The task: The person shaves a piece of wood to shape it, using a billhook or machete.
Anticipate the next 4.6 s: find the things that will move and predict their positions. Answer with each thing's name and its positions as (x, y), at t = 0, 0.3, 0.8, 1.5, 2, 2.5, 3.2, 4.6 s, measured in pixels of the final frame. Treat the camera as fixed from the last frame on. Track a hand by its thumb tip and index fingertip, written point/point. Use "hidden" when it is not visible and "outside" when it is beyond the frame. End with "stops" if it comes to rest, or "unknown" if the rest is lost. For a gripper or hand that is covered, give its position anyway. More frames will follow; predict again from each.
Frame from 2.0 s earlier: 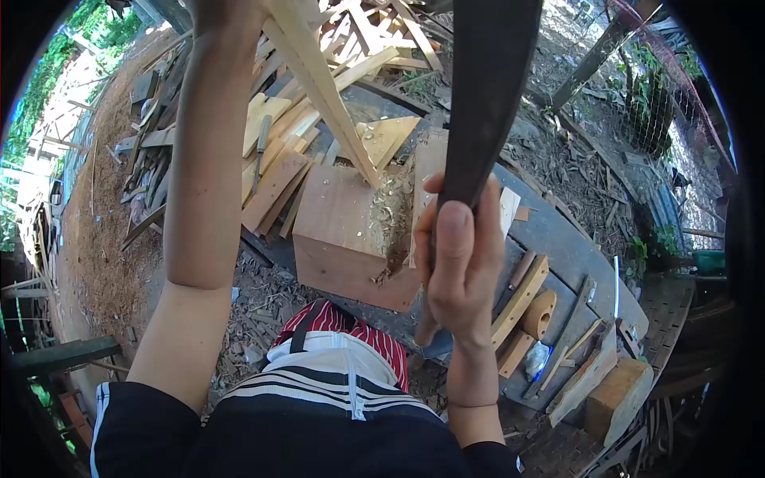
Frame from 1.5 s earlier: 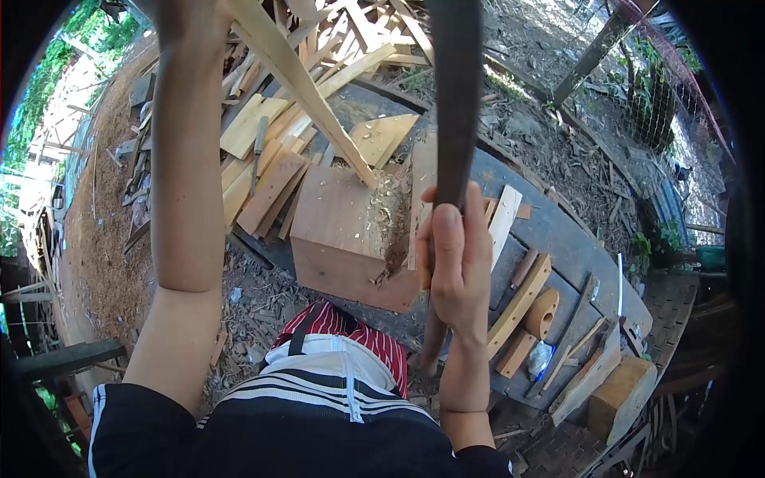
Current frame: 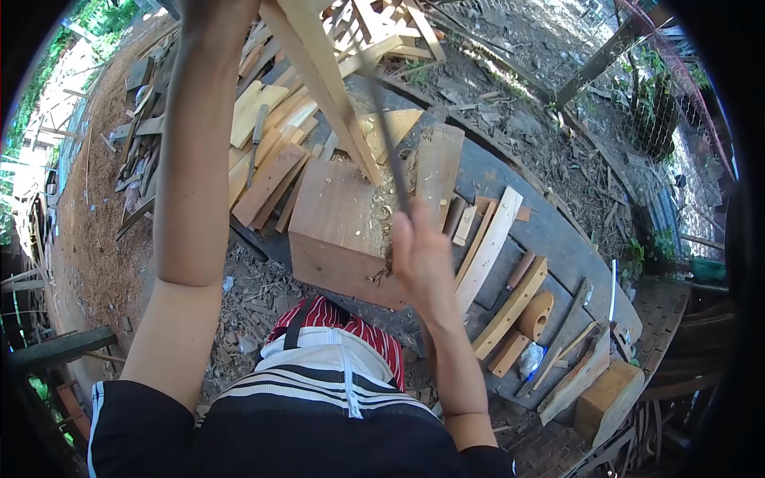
long pale tapered wood piece: hidden (326, 68) (300, 32) (300, 48) (328, 46) (319, 40) (328, 44) (318, 61)
long-handled billhook: hidden (409, 189) (387, 187) (380, 182) (394, 191) (385, 185) stops

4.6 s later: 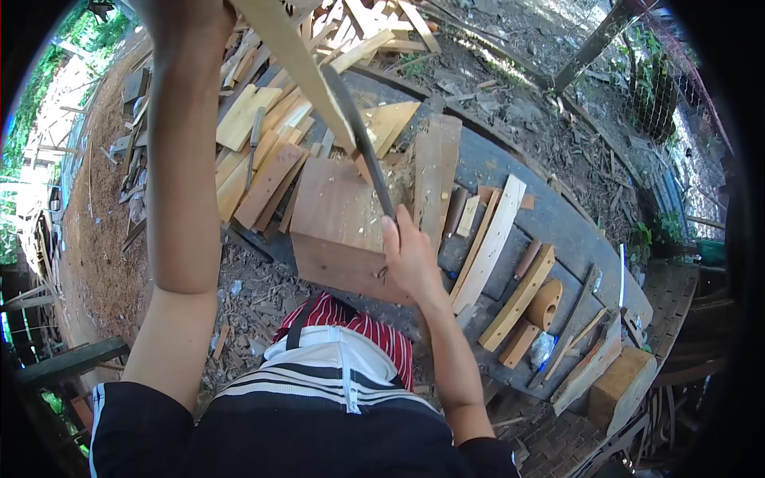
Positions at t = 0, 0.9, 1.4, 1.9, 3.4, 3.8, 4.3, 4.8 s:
long pale tapered wood piece: (293, 57) (323, 65) (336, 70) (374, 67) (316, 77) (306, 70) (295, 69) (280, 70)
long-handled billhook: (379, 183) (389, 182) (405, 179) (413, 181) (439, 170) (387, 186) (385, 191) (379, 196)
right hand: (388, 217)/(396, 213) (401, 218)/(403, 229) (413, 224)/(418, 214) (419, 224)/(406, 238) (406, 220)/(404, 216) (397, 216)/(399, 216) (393, 224)/(398, 225) (387, 224)/(396, 221)

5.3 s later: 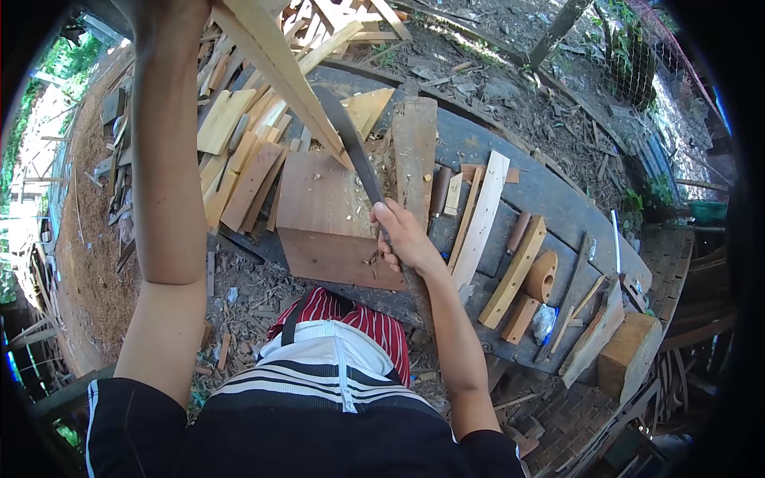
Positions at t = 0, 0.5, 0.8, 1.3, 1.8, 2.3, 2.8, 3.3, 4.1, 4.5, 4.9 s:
long pale tapered wood piece: (275, 62) (242, 47) (272, 55) (240, 60) (257, 73) (233, 67) (216, 80) (174, 126) (129, 187) (122, 204) (124, 205)
long-handled billhook: (367, 179) (359, 194) (367, 190) (357, 193) (387, 138) (360, 193) (359, 203) (353, 186) (374, 201) stops
right hand: (378, 207)/(378, 221) (366, 219)/(376, 212) (375, 211)/(365, 227) (360, 217)/(371, 214) (374, 188)/(381, 183) (366, 215)/(365, 235) (362, 219)/(376, 219) (355, 218)/(370, 217) (616, 395)/(638, 362) unknown

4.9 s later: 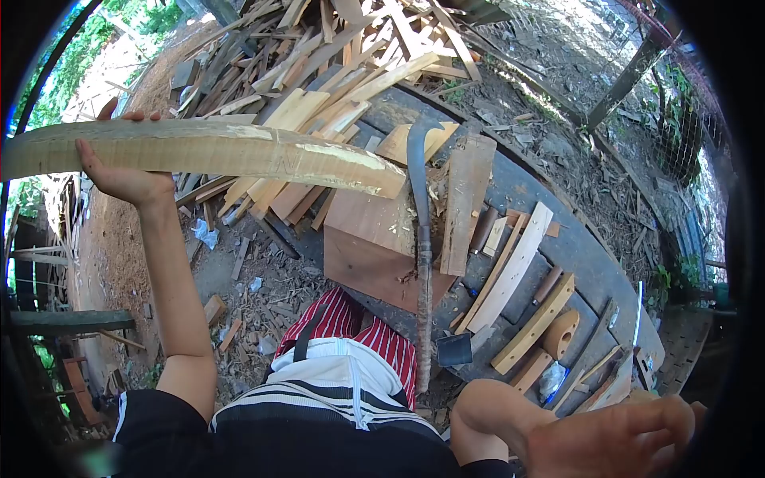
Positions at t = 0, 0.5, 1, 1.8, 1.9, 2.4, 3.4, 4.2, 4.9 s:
long pale tapered wood piece: (197, 149) (201, 101) (206, 99) (193, 106) (202, 102) (221, 73) (236, 84) (284, 37) (288, 25)
long-handled billhook: (423, 225) (423, 225) (423, 225) (422, 217) (424, 218) (425, 223) (465, 244) (430, 159) (409, 178)
left hand: (79, 142)/(117, 99) (116, 74)/(153, 49) (128, 68)/(155, 46) (83, 103)/(130, 57) (91, 92)/(132, 57) (138, 12)/(130, 17) (120, 27)/(133, 16) outside outside

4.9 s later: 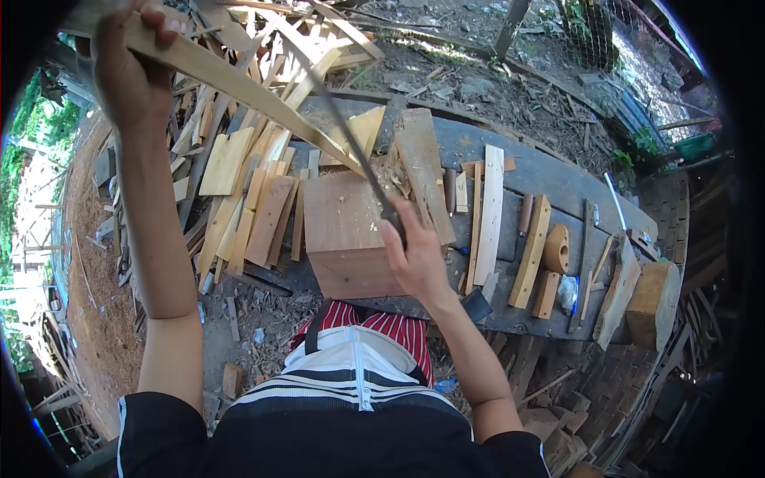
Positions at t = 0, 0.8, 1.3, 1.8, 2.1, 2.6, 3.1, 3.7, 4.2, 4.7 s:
long pale tapered wood piece: (218, 74) (221, 79) (264, 79) (270, 78) (262, 79) (257, 80) (263, 88) (249, 95) (256, 90) (277, 78)
long-handled billhook: (371, 177) (380, 199) (390, 163) (385, 183) (381, 197) (416, 173) (388, 206) (380, 198) (398, 164) (385, 196)
right hand: (389, 229)/(395, 204) (392, 234)/(400, 218) (416, 216)/(404, 194) (406, 218)/(401, 208) (401, 230)/(402, 211) (411, 223)/(408, 193) (406, 226)/(394, 223) (390, 222)/(391, 217) (399, 210)/(402, 194) (400, 216)/(395, 233)

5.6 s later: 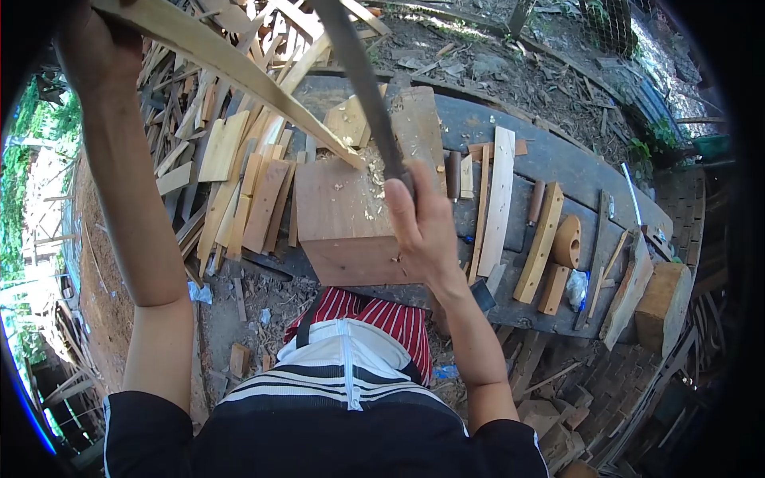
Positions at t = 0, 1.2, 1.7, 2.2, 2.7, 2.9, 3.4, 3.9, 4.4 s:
long pale tapered wood piece: (227, 67) (212, 70) (212, 72) (215, 72) (230, 68) (227, 69) (238, 69) (230, 65) (212, 77)
long-handled billhook: (387, 143) (364, 176) (394, 147) (400, 156) (391, 158) (381, 172) (394, 159) (378, 191) (375, 199)
right hand: (389, 189)/(396, 186) (382, 220)/(396, 208) (383, 201)/(393, 185) (398, 208)/(404, 204) (391, 212)/(401, 209) (389, 225)/(401, 218) (398, 208)/(401, 211) (391, 223)/(392, 236) (386, 232)/(397, 227)

